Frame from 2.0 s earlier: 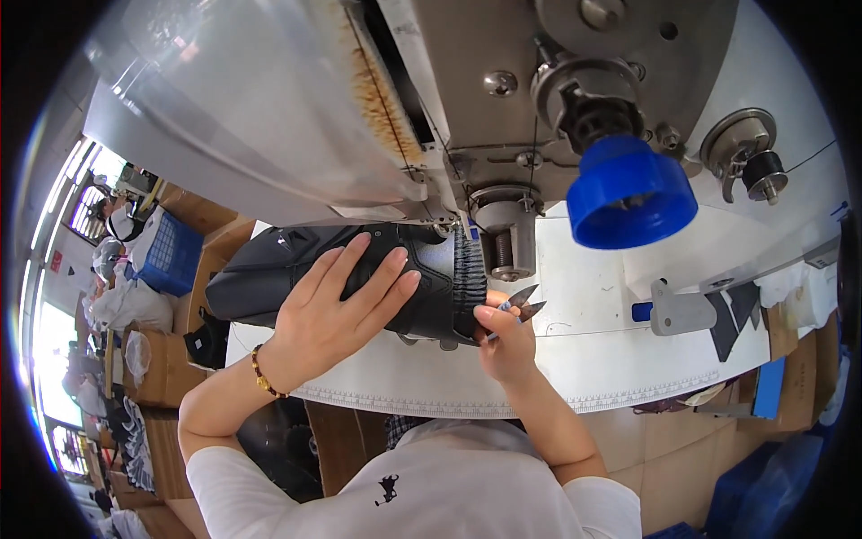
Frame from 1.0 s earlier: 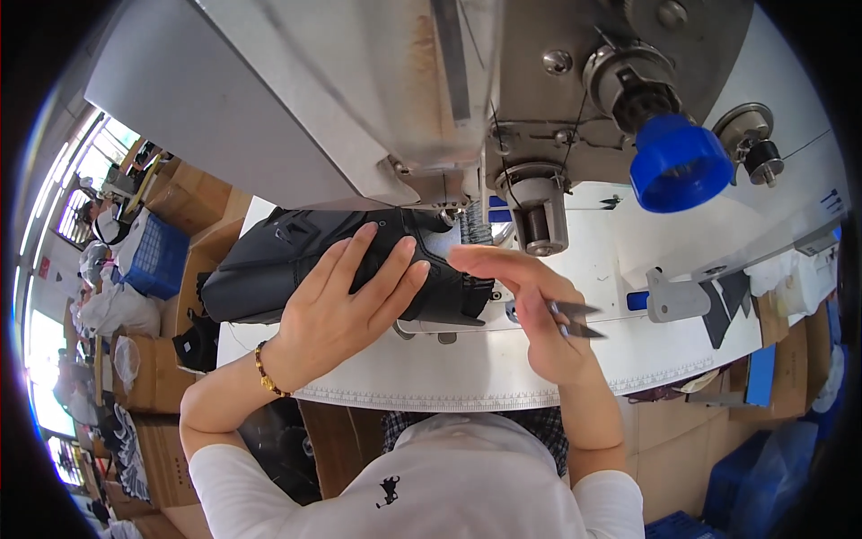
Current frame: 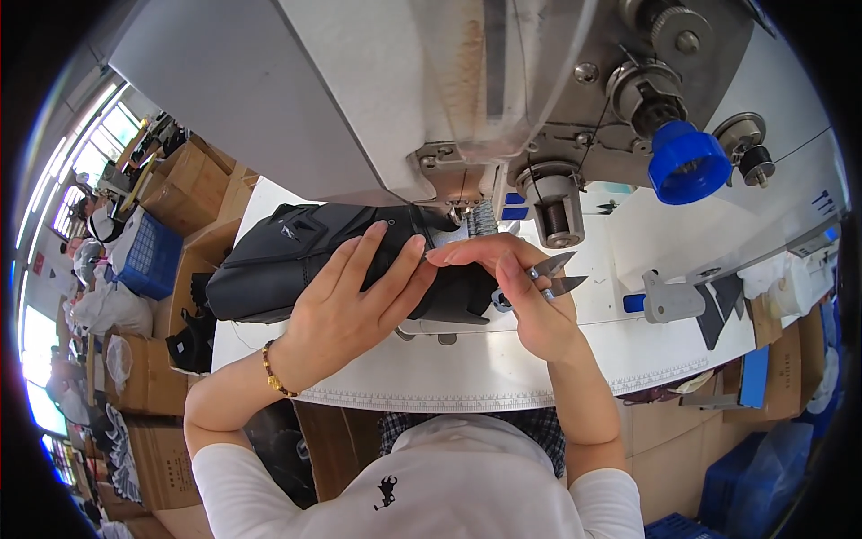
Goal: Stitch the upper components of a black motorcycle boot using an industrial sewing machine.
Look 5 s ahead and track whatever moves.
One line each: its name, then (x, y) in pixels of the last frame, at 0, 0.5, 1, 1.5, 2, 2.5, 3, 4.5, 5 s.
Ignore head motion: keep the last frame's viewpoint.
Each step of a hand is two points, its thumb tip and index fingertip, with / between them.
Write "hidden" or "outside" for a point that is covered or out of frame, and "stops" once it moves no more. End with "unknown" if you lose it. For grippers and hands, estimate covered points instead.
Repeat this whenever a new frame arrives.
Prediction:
black boot upper: (353, 263) (354, 261) (356, 261) (354, 259) (355, 261) (364, 278) (356, 258) stops
thread snips with blue handle: (541, 282) (556, 275) (520, 284) (519, 270) (515, 279) (529, 279) (525, 276) (519, 293) (525, 289)
left hand: (392, 289)/(423, 261) (391, 292)/(426, 266) (393, 295)/(429, 263) (394, 286)/(432, 256) (405, 298)/(446, 268) (418, 304)/(449, 269) (402, 285)/(445, 260) (431, 287)/(445, 268) (431, 282)/(448, 266)
right hand: (506, 256)/(459, 262) (534, 245)/(487, 246) (470, 284)/(470, 285) (477, 268)/(478, 275) (472, 294)/(473, 285) (486, 294)/(489, 254) (474, 293)/(479, 261) (475, 299)/(462, 278) (481, 298)/(474, 275)

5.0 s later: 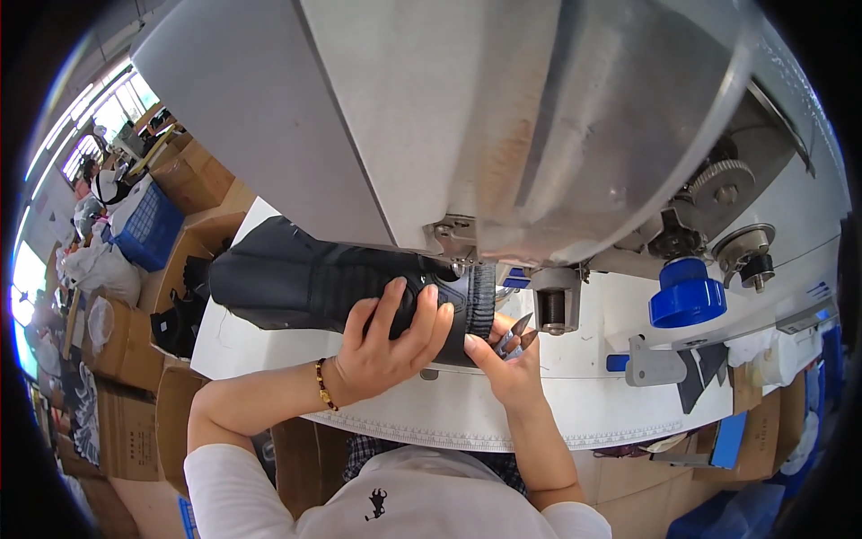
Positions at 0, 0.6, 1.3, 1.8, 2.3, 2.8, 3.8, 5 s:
thread snips with blue handle: (513, 340) (522, 326) (508, 344) (521, 343) (522, 338) (519, 333) (505, 345) (525, 356)
left hand: (423, 320)/(442, 308) (425, 308)/(442, 286) (415, 343)/(441, 312) (429, 334)/(449, 312) (426, 347)/(447, 307) (424, 328)/(446, 299) (405, 336)/(438, 315) (420, 365)/(448, 333)
right hand: (469, 342)/(465, 319) (473, 321)/(473, 308) (469, 342)/(465, 336) (483, 338)/(480, 326) (483, 335)/(477, 325) (485, 328)/(476, 317) (459, 351)/(455, 342) (481, 350)/(472, 350)

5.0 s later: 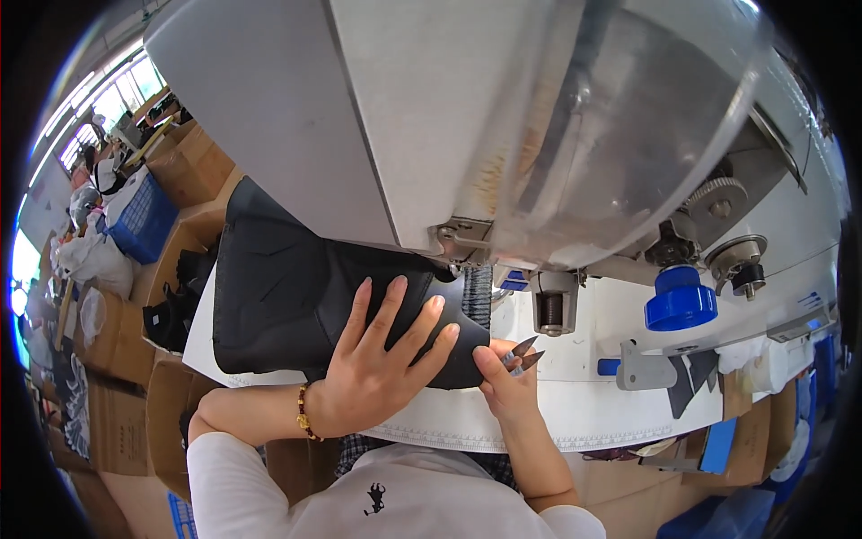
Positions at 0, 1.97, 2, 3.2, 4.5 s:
black boot upper: (343, 300) (282, 318) (273, 320) (248, 350) (298, 253)
thread snips with blue handle: (520, 357) hidden hidden (377, 355) (503, 351)
left hand: (416, 363)/(445, 333) (354, 344)/(314, 273) (341, 345)/(300, 277) (310, 386)/(265, 339) (319, 314)/(323, 276)

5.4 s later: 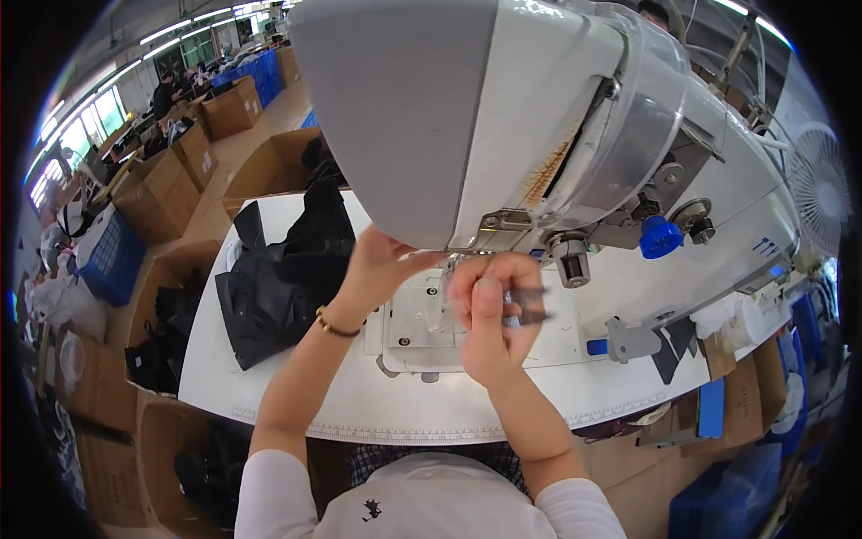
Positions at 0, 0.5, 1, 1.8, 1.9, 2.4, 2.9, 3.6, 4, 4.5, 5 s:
thread snips with blue handle: (519, 306) (468, 419) (483, 392) (513, 331) (513, 329) (543, 329) (533, 297) (524, 391) (514, 311) stops
black sewing thread: (424, 251) (401, 270) (425, 239) (410, 235) (410, 234) (400, 242) (408, 240) (478, 360) (464, 282) (464, 274) (463, 274)
left hand: (428, 254)/(426, 228) (415, 372)/(433, 350) (445, 321)/(451, 316) (438, 274)/(448, 272) (437, 272)/(445, 270) (449, 273)/(453, 268) (454, 265)/(462, 259) (462, 374)/(481, 357) (453, 288)/(458, 278) (453, 262)/(457, 254) (455, 258)/(458, 251)
right hand: (462, 304)/(475, 296) (450, 440)/(451, 438) (548, 341)/(537, 330) (491, 338)/(500, 334) (492, 337)/(501, 332) (493, 328)/(507, 314) (484, 283)/(500, 284) (494, 372)/(500, 369) (472, 301)/(482, 292) (470, 290)/(479, 286) (473, 284)/(483, 280)

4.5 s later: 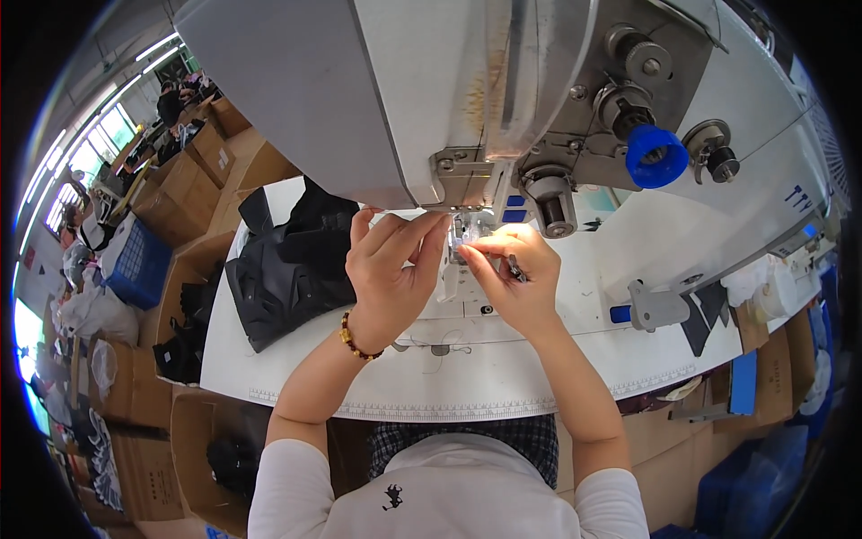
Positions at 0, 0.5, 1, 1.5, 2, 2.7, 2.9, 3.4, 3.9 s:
thread snips with blue handle: (515, 268) (515, 267) (523, 333) (528, 250) (539, 248) (538, 250) (538, 250) (534, 256) (598, 266)
black sewing thread: (455, 237) (454, 237) (480, 271) (458, 226) (484, 222) (484, 221) (488, 221) (488, 219) (559, 233)
left hand: (441, 224)/(442, 215) (442, 220)/(443, 211) (462, 310)/(484, 302) (442, 242)/(438, 233) (472, 234)/(465, 221) (475, 234)/(466, 219) unknown
right hand: (466, 254)/(476, 249) (469, 247)/(479, 243) (492, 303)/(496, 302) (486, 235)/(488, 222) (495, 232)/(495, 225) (495, 235)/(497, 227) (496, 234)/(498, 227) (499, 232)/(498, 221) (625, 226)/(619, 225)

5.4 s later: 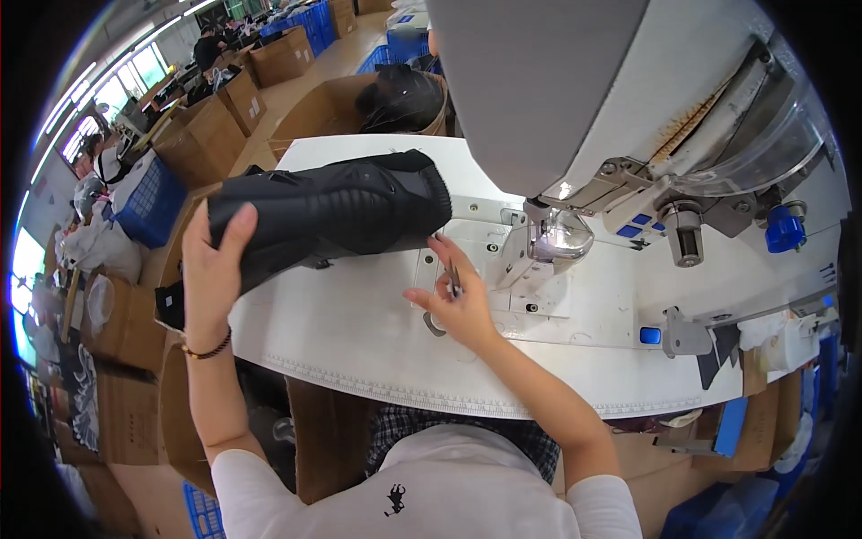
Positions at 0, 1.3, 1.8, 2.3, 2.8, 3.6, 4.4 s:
black boot upper: (323, 213) (412, 255) stops
thread snips with blue handle: (451, 276) (561, 298) (561, 288) (560, 284) (566, 290) (565, 282) (562, 274)
left hand: (251, 211)/(249, 199) (351, 185)/(356, 186) (352, 164)/(355, 174) (351, 173)/(353, 181) (352, 178)/(355, 185) (363, 155)/(364, 167) (355, 156)/(355, 169)
right hand: (415, 293)/(444, 241) (523, 261)/(526, 286) (520, 251)/(533, 287) (520, 253)/(536, 288) (523, 254)/(532, 285) (522, 246)/(545, 285) (515, 266)/(555, 229)

